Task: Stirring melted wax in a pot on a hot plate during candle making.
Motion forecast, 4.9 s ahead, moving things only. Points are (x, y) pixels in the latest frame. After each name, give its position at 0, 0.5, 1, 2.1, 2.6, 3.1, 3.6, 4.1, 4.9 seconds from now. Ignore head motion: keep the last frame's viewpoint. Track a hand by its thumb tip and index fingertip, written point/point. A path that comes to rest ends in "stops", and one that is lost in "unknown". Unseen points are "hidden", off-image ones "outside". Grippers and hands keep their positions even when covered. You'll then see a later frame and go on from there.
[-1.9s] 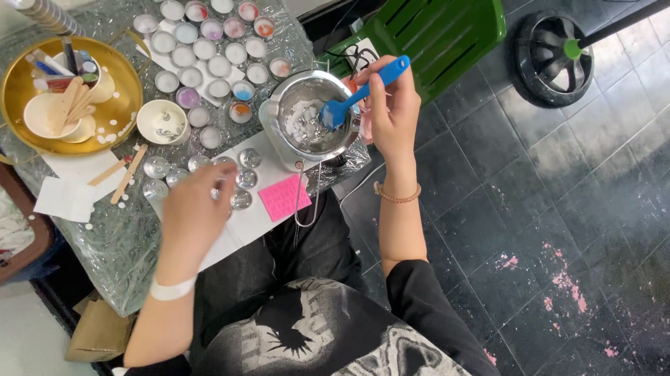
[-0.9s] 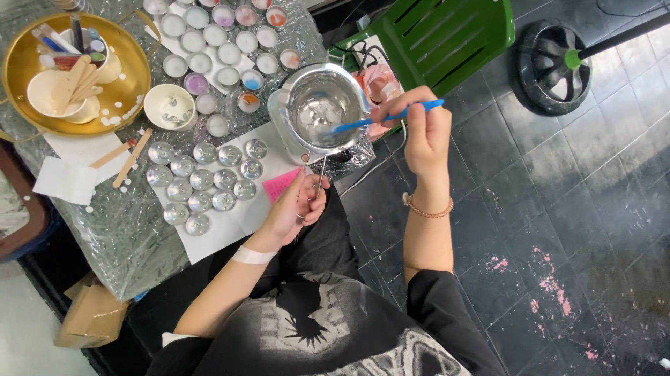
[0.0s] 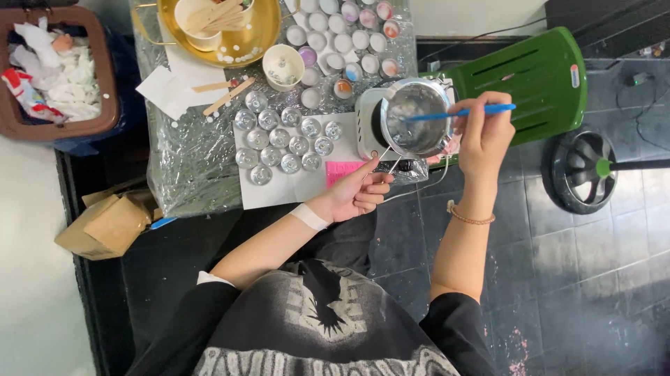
blue silicone spatula: (456, 113) (448, 113) (460, 113) (452, 102) (432, 109) (428, 106) (458, 105) (439, 100) (441, 115)
steel melting pot with wire handle: (418, 118) (410, 110) (420, 106) (421, 107) (419, 107) (418, 105) (424, 105) (422, 105) (418, 105)
right hand: (475, 101)/(475, 101) (462, 96)/(459, 101) (482, 105)/(476, 100) (477, 86)/(465, 91) (450, 89)/(442, 97) (441, 92)/(436, 96) (468, 98)/(476, 92) (443, 98)/(451, 90) (455, 110)/(461, 105)

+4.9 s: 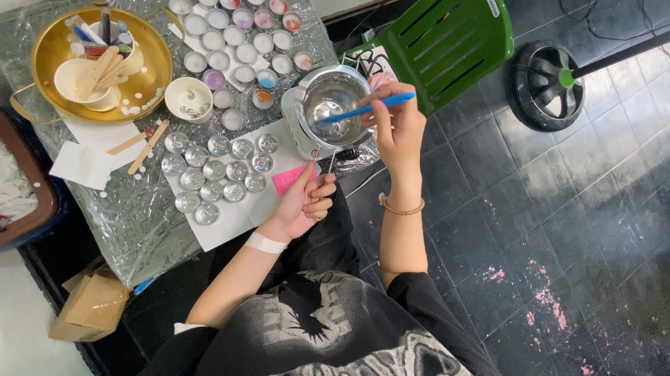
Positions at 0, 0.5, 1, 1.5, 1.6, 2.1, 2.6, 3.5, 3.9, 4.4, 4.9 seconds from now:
blue silicone spatula: (364, 110) (384, 114) (375, 106) (378, 104) (362, 107) (365, 110) (398, 98) (409, 142) (406, 123) (392, 133) (382, 155)
left hand: (310, 163)/(329, 182) (309, 163)/(328, 183) (308, 162)/(329, 182) (307, 161)/(325, 180) (307, 161)/(325, 180) (307, 161)/(325, 180) (309, 163)/(327, 181) (305, 159)/(318, 179) (305, 159)/(321, 179) (312, 158)/(334, 167) (307, 154)/(327, 168)
right hand: (375, 102)/(380, 95) (397, 99)/(394, 101) (388, 94)/(386, 95) (397, 90)/(394, 93) (383, 97)/(380, 94) (379, 99)/(378, 97) (421, 95)/(426, 93) (450, 146)/(446, 145) (455, 124)/(438, 120) (426, 138)/(416, 137) (401, 176)/(394, 167)

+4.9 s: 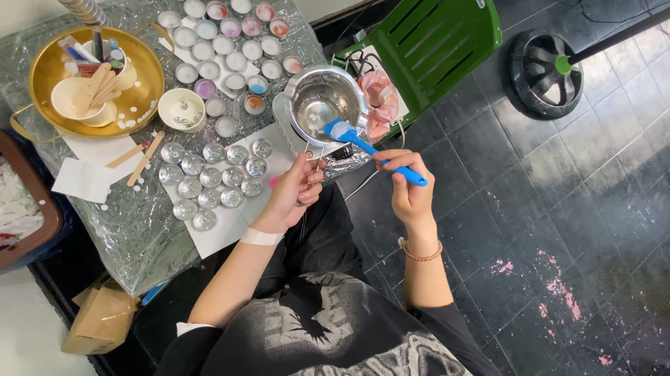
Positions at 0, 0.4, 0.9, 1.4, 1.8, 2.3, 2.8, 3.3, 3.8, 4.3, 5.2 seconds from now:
blue silicone spatula: (374, 153) (377, 155) (381, 158) (386, 157) (391, 155) (383, 142) (378, 157) (387, 160) (392, 160) (396, 128) (386, 134)
right hand: (394, 173)/(388, 164) (402, 176)/(394, 169) (410, 178)/(400, 172) (426, 177)/(412, 171) (431, 171)/(417, 167) (427, 144)/(411, 145) (406, 176)/(398, 170) (421, 180)/(410, 173) (429, 182)/(416, 173) (458, 139)/(430, 132) (438, 132)/(418, 139)

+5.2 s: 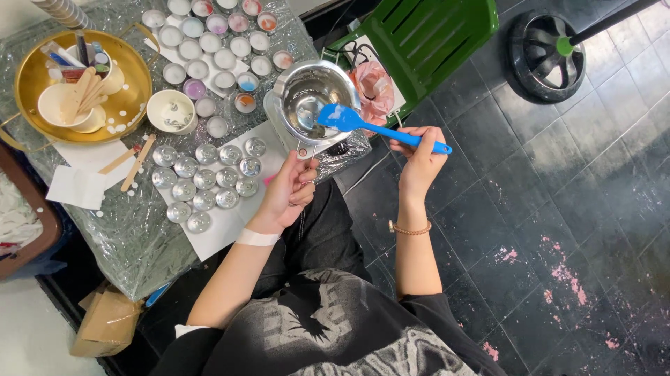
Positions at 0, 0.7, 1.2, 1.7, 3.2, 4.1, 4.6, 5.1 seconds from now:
blue silicone spatula: (383, 131) (388, 136) (401, 128) (398, 103) (360, 145) (360, 157) (364, 141) (365, 151)
right hand: (436, 127)/(416, 134) (436, 133)/(418, 140) (455, 121)/(435, 128) (434, 73)/(427, 93) (391, 149)/(385, 158) (395, 169)/(385, 175) (399, 147)/(391, 156) (408, 157)/(395, 167)

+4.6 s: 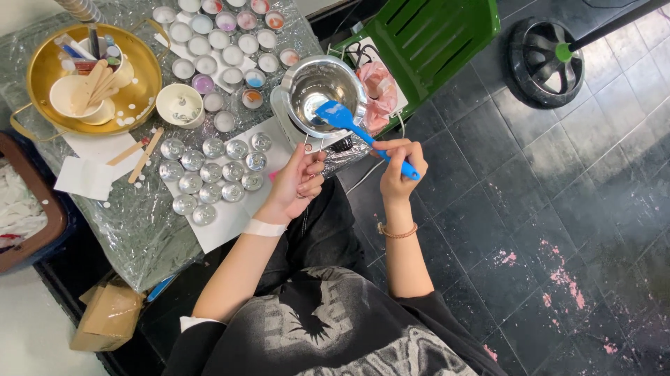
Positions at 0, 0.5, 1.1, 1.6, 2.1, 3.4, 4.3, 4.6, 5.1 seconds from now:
blue silicone spatula: (366, 138) (367, 148) (381, 126) (386, 120) (392, 162) (376, 131) (354, 114) (353, 112) (370, 94)
right hand: (401, 144)/(392, 153) (409, 154)/(396, 164) (428, 113)/(415, 126) (443, 109)/(421, 118) (440, 180)/(430, 180) (406, 131)/(408, 141) (380, 103)/(376, 113) (386, 103)/(381, 110) (371, 95)/(378, 89)

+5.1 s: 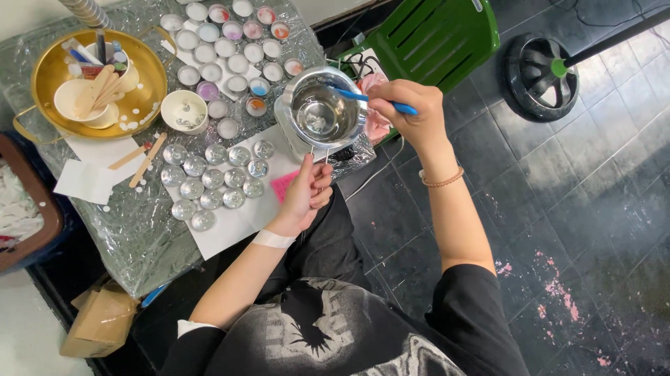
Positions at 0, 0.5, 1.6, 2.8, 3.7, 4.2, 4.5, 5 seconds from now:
blue silicone spatula: (368, 99) (374, 100) (361, 112) (365, 108) (356, 129) (373, 115) (360, 118) (364, 119)
right hand: (369, 101)/(377, 94) (382, 69)/(384, 91) (395, 109)/(386, 116) (396, 77)/(386, 101) (379, 119)/(370, 133) (405, 100)/(387, 116) (411, 94)/(382, 114) (423, 120)/(394, 126)

